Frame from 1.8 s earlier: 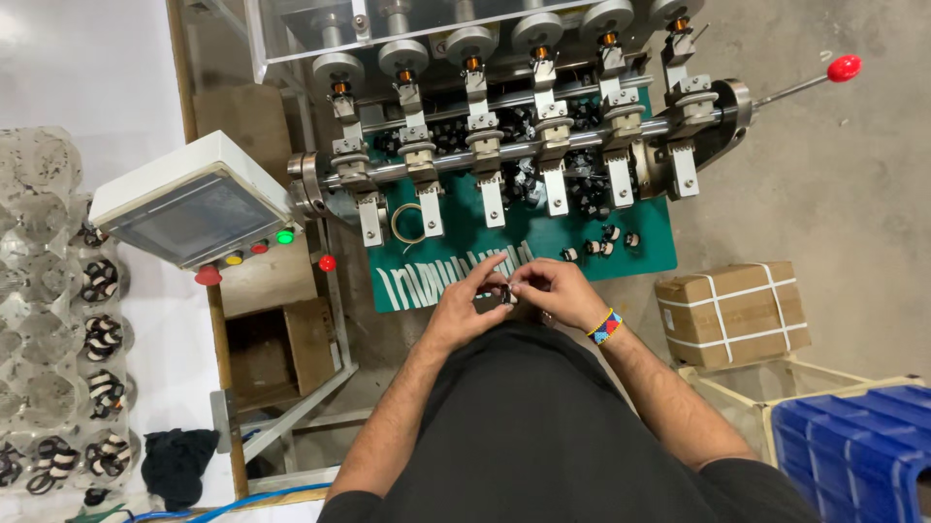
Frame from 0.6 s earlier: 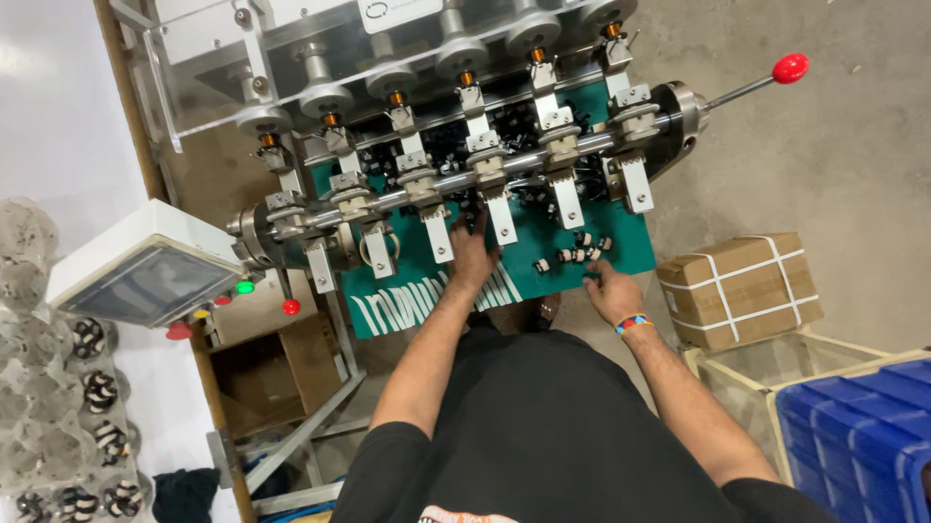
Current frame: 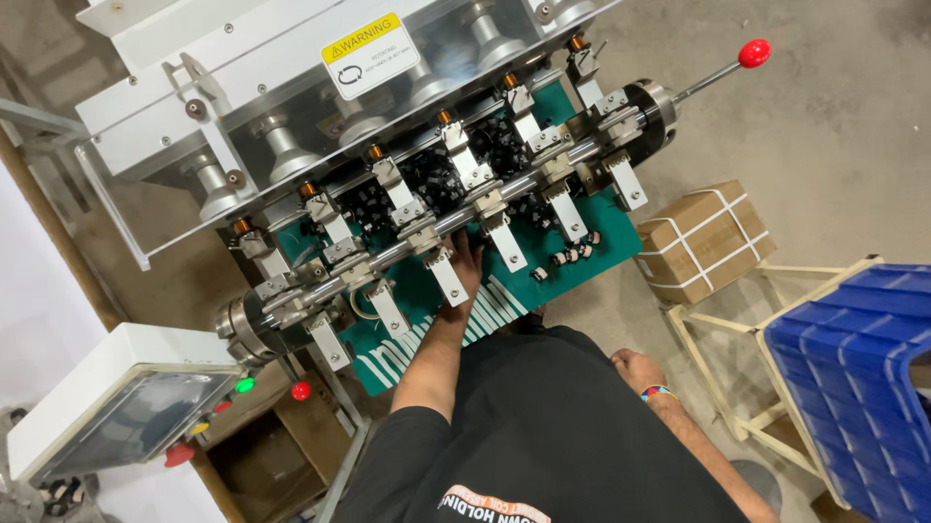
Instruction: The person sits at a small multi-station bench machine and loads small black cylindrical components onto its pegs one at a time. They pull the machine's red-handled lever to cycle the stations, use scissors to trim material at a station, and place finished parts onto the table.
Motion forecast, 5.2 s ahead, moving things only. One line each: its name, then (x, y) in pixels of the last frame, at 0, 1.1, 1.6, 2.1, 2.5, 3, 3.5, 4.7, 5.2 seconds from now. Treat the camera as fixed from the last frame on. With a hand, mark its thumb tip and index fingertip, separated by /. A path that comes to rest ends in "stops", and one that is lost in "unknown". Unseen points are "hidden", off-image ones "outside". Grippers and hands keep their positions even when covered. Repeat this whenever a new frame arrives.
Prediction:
black plastic bobbin: hidden hidden hidden hidden (598, 235) (617, 195) stops
black plastic bobbin: hidden hidden hidden hidden hidden hidden (590, 260) (558, 223) (560, 226)
left hand: (485, 233)/(458, 207) (453, 237)/(466, 234) (449, 316)/(456, 311) (503, 274)/(513, 277) (573, 247)/(577, 251) (564, 286)/(552, 270) (583, 284)/(578, 254) (526, 291)/(510, 277) (506, 295)/(488, 285)
right hand: (609, 354)/(607, 351) (588, 327)/(587, 323) (481, 231)/(483, 211) (506, 273)/(501, 261) (596, 246)/(591, 234) (605, 199)/(597, 194) (570, 276)/(555, 258) (552, 221)/(544, 221) (525, 275)/(515, 269)

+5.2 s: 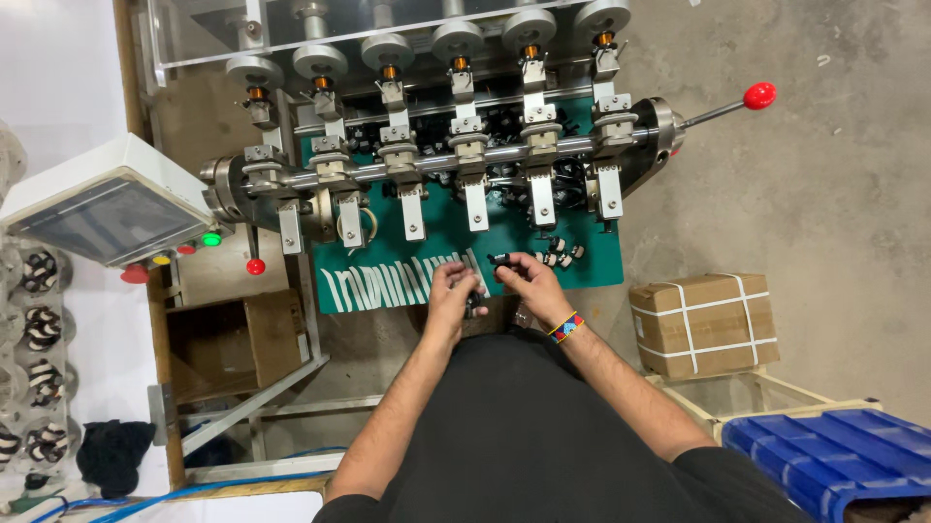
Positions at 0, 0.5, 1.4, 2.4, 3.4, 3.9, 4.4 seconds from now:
black plastic bobbin: (502, 260) (480, 239) stops
black plastic bobbin: hidden hidden hidden (355, 291) (356, 258) stops
black plastic bobbin: hidden hidden hidden hidden (314, 296) (300, 268) (297, 266)
left hand: (475, 280)/(465, 266) (433, 282)/(446, 279) (401, 295)/(422, 300) (346, 283)/(355, 268) (311, 287)/(329, 277) (286, 307)/(307, 310) (323, 352)/(321, 356)
right hand: (499, 268)/(494, 261) (479, 238)/(474, 237) (426, 257)/(423, 250) (370, 289)/(365, 289) (315, 303)/(320, 289) (309, 267)/(312, 265) (396, 306)/(399, 287)

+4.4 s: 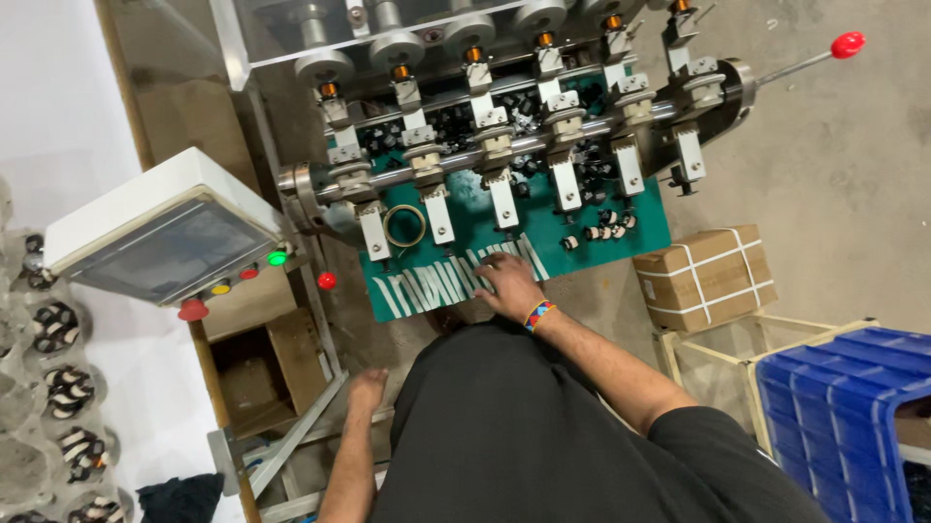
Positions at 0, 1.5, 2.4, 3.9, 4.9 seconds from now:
black cloth: (177, 501) (177, 501) (177, 501) (177, 501) (327, 416)
bunch of taped coils: (604, 228) (604, 215) (597, 217) outside outside
left hand: (394, 353)/(388, 358) (512, 352)/(505, 358) (509, 369)/(504, 371) outside (290, 420)/(301, 419)
right hand: (475, 292)/(475, 272) (593, 234)/(594, 210) (595, 233)/(589, 213) outside (396, 385)/(379, 359)

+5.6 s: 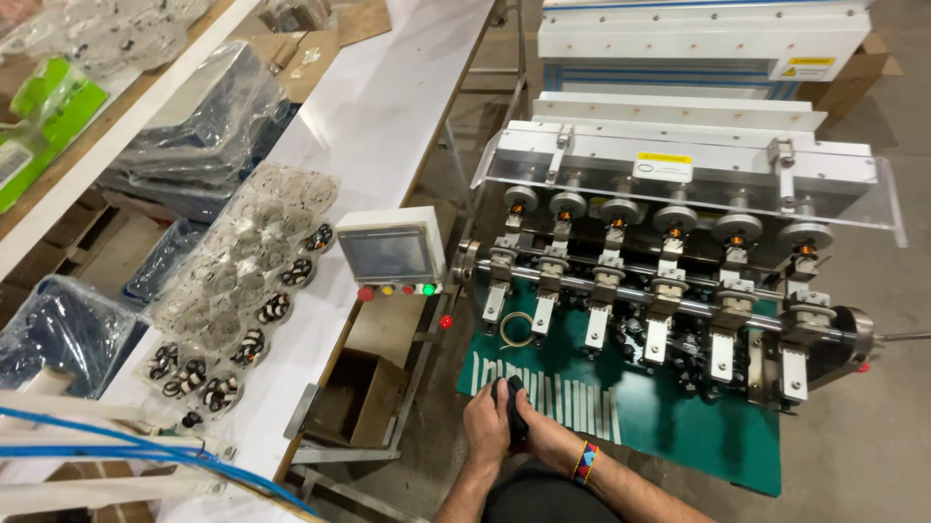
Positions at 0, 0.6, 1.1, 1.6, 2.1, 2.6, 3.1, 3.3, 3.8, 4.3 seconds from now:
black cloth: (515, 411) (586, 408) (599, 398) (559, 407) (361, 399) (291, 373) stops
roll of masking tape: (516, 328) (516, 328) (516, 328) (516, 328) (516, 328) (523, 341) (536, 398) (578, 429) (664, 484) (678, 499)
strip of masking tape: hidden hidden hidden hidden hidden hidden hidden hidden (677, 455) (700, 459)
left hand: (503, 382)/(506, 389) (621, 402)/(607, 381) (606, 369)/(611, 386) (558, 370)/(561, 373) (369, 370)/(358, 374) (321, 351)/(295, 342) (521, 393)/(521, 365) (579, 421)/(574, 407) (692, 450)/(682, 439) (711, 432)/(709, 422)
right hand: (522, 390)/(491, 413) (574, 403)/(566, 410) (590, 398)/(581, 382) (581, 440)/(568, 407) (547, 385)/(551, 360) (514, 332)/(516, 331) (532, 398)/(538, 395) (572, 430)/(578, 429) (684, 467)/(670, 476) (708, 467)/(687, 481)

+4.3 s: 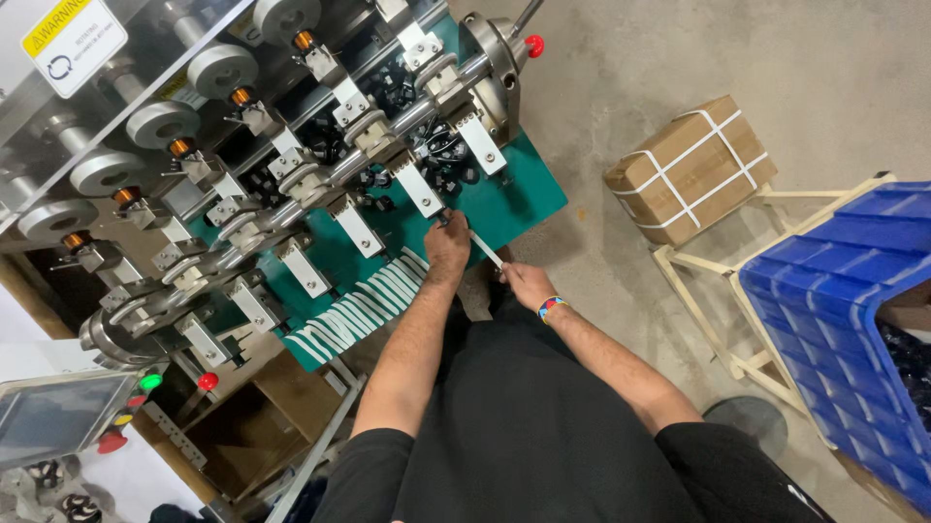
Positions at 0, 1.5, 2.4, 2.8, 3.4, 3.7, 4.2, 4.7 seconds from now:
roll of masking tape: (505, 270) (487, 269) (478, 275) (482, 288) (479, 282) (472, 293) stops
strip of masking tape: hidden hidden hidden (463, 275) (448, 252) stops
strip of masking tape: hidden hidden hidden hidden hidden (455, 280) (439, 257) (439, 257)
left hand: (474, 219)/(466, 214) (467, 240)/(438, 211) (458, 227)/(437, 210) (472, 269)/(456, 265) (450, 249)/(424, 230) (460, 270)/(445, 268) (439, 245)/(420, 228) (450, 262)/(433, 257)
right hand: (492, 252)/(491, 272) (465, 259)/(474, 271) (461, 268)/(466, 277) (455, 285)/(460, 285) (451, 277)/(464, 282) (444, 293)/(448, 295) (446, 270)/(454, 293) (445, 289)/(448, 301)

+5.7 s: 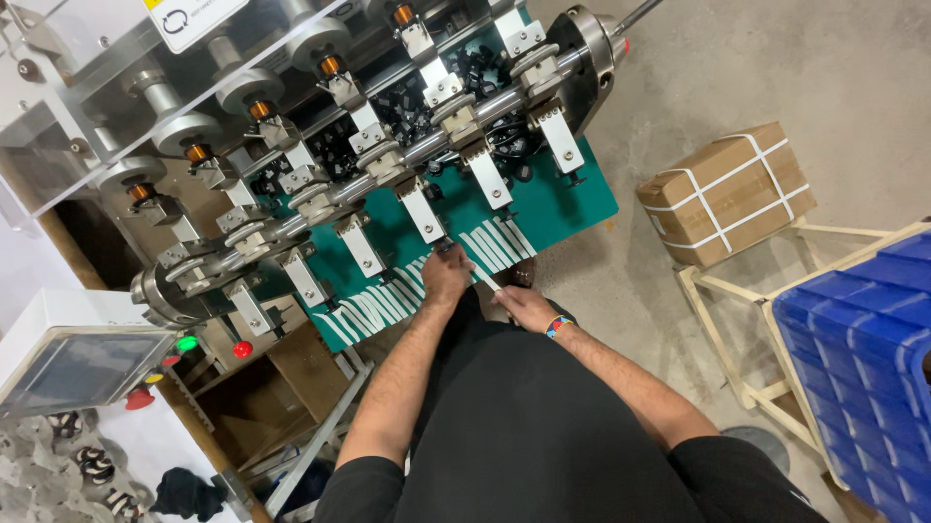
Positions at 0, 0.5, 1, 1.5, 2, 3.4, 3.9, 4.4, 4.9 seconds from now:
roll of masking tape: (500, 293) (504, 280) (520, 256) (323, 239) stops
strip of masking tape: (484, 278) (465, 262) hidden hidden hidden hidden hidden hidden hidden
left hand: (481, 254)/(471, 255) (465, 240)/(442, 222) (408, 399)/(401, 408) (425, 388)/(426, 389) (428, 381)/(436, 374) (216, 293)/(247, 290) (218, 297)/(259, 302) stops
right hand: (484, 285)/(488, 302) (486, 272)/(496, 292) (496, 286)/(500, 275) (373, 318)/(345, 296) (605, 305)/(617, 300) outside outside outside outside

